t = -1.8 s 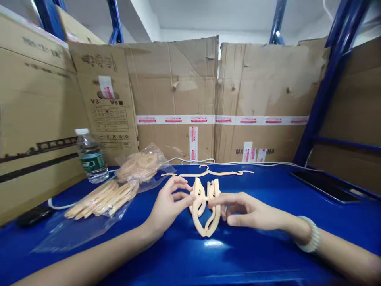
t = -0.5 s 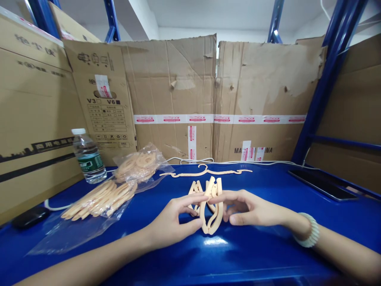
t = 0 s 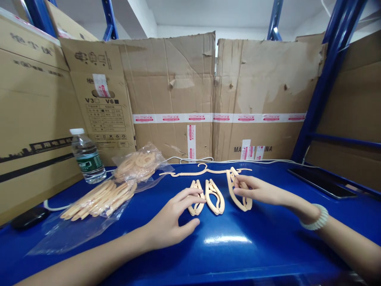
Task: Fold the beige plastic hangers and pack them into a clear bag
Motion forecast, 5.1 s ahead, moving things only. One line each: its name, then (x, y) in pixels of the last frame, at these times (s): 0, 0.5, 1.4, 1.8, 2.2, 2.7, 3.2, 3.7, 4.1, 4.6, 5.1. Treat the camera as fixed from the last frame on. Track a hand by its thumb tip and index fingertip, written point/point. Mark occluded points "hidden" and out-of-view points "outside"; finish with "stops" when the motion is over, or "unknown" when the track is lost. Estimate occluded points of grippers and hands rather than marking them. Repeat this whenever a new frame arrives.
beige folding plastic hanger: (196, 197) (194, 195) (188, 190) (189, 189) (190, 190) stops
beige folding plastic hanger: (214, 197) (214, 197) (206, 191) stops
beige folding plastic hanger: (239, 191) (232, 196) (224, 193) stops
beige folding plastic hanger: (205, 170) (205, 170) (205, 170) (205, 170) (205, 170) (205, 170) (205, 170) (205, 170) (205, 170) (206, 169) (214, 167)
left hand: (197, 221)/(208, 203) (207, 256)/(218, 216) (201, 243)/(212, 206) (200, 226)/(206, 196) (192, 195)/(195, 185) (191, 194)/(193, 187) (187, 192)/(191, 189) (187, 191)/(190, 189) (187, 195)/(192, 192) (188, 197)/(193, 198) (188, 197)/(193, 198)
right hand: (232, 192)/(237, 193) (235, 217)/(224, 192) (225, 211)/(214, 195) (224, 209)/(215, 192) (226, 208)/(218, 193) (226, 207)/(218, 193) (226, 200)/(218, 190) (230, 183)/(227, 179) (231, 181)/(226, 175) (228, 182)/(225, 171) (235, 174)/(234, 176)

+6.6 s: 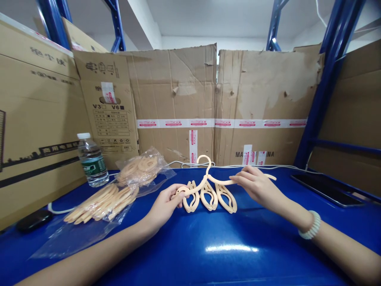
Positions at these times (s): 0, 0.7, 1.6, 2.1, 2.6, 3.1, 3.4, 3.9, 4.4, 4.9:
beige folding plastic hanger: (207, 176) (205, 176) (210, 207) (205, 210) (203, 210) (207, 204) (208, 202) (207, 200) (211, 210) (239, 191)
left hand: (188, 191)/(190, 190) (187, 190)/(189, 188) (190, 194)/(189, 184) (191, 198)/(188, 182) (192, 198)/(190, 200) (198, 217)/(204, 200) (199, 221)/(206, 198) (199, 216)/(203, 193) (202, 239)/(208, 196) (201, 244)/(210, 203)
right hand: (238, 182)/(230, 179) (240, 182)/(234, 180) (234, 193)/(230, 179) (224, 211)/(220, 208) (227, 226)/(211, 207) (227, 223)/(211, 202) (227, 224)/(211, 200) (227, 222)/(213, 198) (230, 224)/(213, 205) (238, 185)/(232, 184)

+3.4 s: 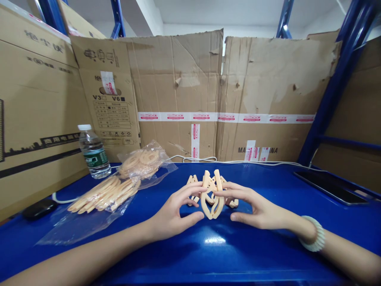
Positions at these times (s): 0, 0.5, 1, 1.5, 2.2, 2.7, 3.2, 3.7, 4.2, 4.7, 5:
beige folding plastic hanger: (192, 189) (192, 189) (192, 189) (192, 189) (192, 189) (194, 185) (193, 175) (192, 167) stops
beige folding plastic hanger: (210, 190) (210, 190) (210, 190) (210, 190) (210, 190) (210, 187) (207, 175) (205, 168) stops
beige folding plastic hanger: (229, 193) (229, 193) (229, 193) (229, 193) (229, 193) (226, 186) (222, 176) (218, 168) stops
beige folding plastic hanger: (212, 195) (211, 194) (216, 204) (243, 186) (245, 191) (245, 187) (238, 177) (232, 168) stops
left hand: (202, 214)/(210, 192) (202, 210)/(207, 187) (205, 232)/(212, 190) (203, 237)/(213, 197) (204, 232)/(217, 205) (211, 241)/(217, 201) (208, 215)/(210, 186) (205, 193)/(207, 174) (198, 186)/(203, 174) (178, 175)/(184, 168) (169, 171)/(175, 166)
right hand: (230, 218)/(215, 194) (231, 216)/(216, 192) (235, 218)/(216, 199) (242, 180)/(235, 179) (244, 195)/(237, 174) (227, 223)/(214, 194) (215, 203)/(209, 179) (213, 179)/(213, 168) (215, 180)/(214, 171) (215, 183)/(210, 180) (216, 183)/(212, 183)

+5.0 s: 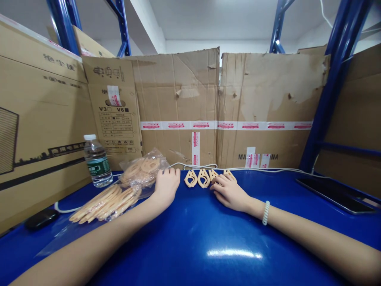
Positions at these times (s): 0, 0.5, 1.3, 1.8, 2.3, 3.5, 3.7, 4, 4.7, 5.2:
clear plastic bag: (151, 171) (154, 174) (213, 178) (213, 172) (215, 178) (223, 225) (224, 227) stops
left hand: (170, 179)/(176, 175) (181, 181)/(185, 181) (215, 206)/(213, 177) (195, 176)/(196, 174) (189, 167)/(186, 160) (217, 230)/(218, 215) (215, 235)/(214, 221) (215, 242)/(220, 220) (225, 263)/(232, 216) (221, 235)/(227, 205)
right hand: (215, 191)/(212, 191) (222, 180)/(214, 175) (237, 167)/(232, 168) (240, 165)/(237, 165) (243, 160)/(243, 160) (219, 205)/(209, 187) (220, 220)/(209, 196) (223, 192)/(212, 190) (228, 180)/(230, 188) (236, 179)/(222, 173)

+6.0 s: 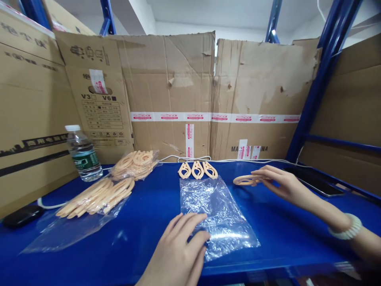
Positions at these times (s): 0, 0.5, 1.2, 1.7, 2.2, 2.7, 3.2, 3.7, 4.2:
beige folding plastic hanger: (248, 180) (244, 228) (229, 223) (224, 202) (223, 197) (222, 196) (223, 197) (217, 194) (216, 195)
clear plastic bag: (214, 215) (213, 211) (212, 204) (209, 205) (209, 207) (210, 207) (210, 215) (213, 217) (216, 215)
left hand: (198, 245)/(210, 239) (196, 243)/(209, 235) (196, 240)/(208, 215) (196, 238)/(207, 214) (270, 265)/(242, 223) (247, 251)/(238, 214) (243, 251)/(244, 227) (241, 252)/(249, 236) (204, 231)/(210, 234)
right hand: (262, 181)/(252, 175) (288, 251)/(266, 233) (265, 262)/(237, 251) (231, 227)/(224, 223) (238, 212)/(223, 205) (233, 217)/(226, 213) (230, 222)/(230, 224) (223, 203)/(219, 194) (219, 169)/(208, 166)

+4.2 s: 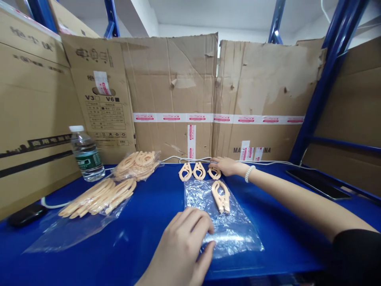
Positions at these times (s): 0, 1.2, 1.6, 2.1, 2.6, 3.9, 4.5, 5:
beige folding plastic hanger: (185, 172) (185, 172) (185, 172) (185, 172) (185, 172) (185, 172) (184, 173) (201, 172)
beige folding plastic hanger: (199, 171) (199, 171) (199, 171) (198, 171) (214, 168) (219, 198) stops
beige folding plastic hanger: (214, 171) hidden (195, 206) (192, 203) stops
left hand: (207, 235)/(213, 237) (192, 243)/(203, 219) (191, 244)/(203, 219) (193, 244)/(206, 220) (192, 243)/(208, 218) (189, 246)/(211, 220) (189, 244)/(202, 230) (188, 243)/(200, 227)

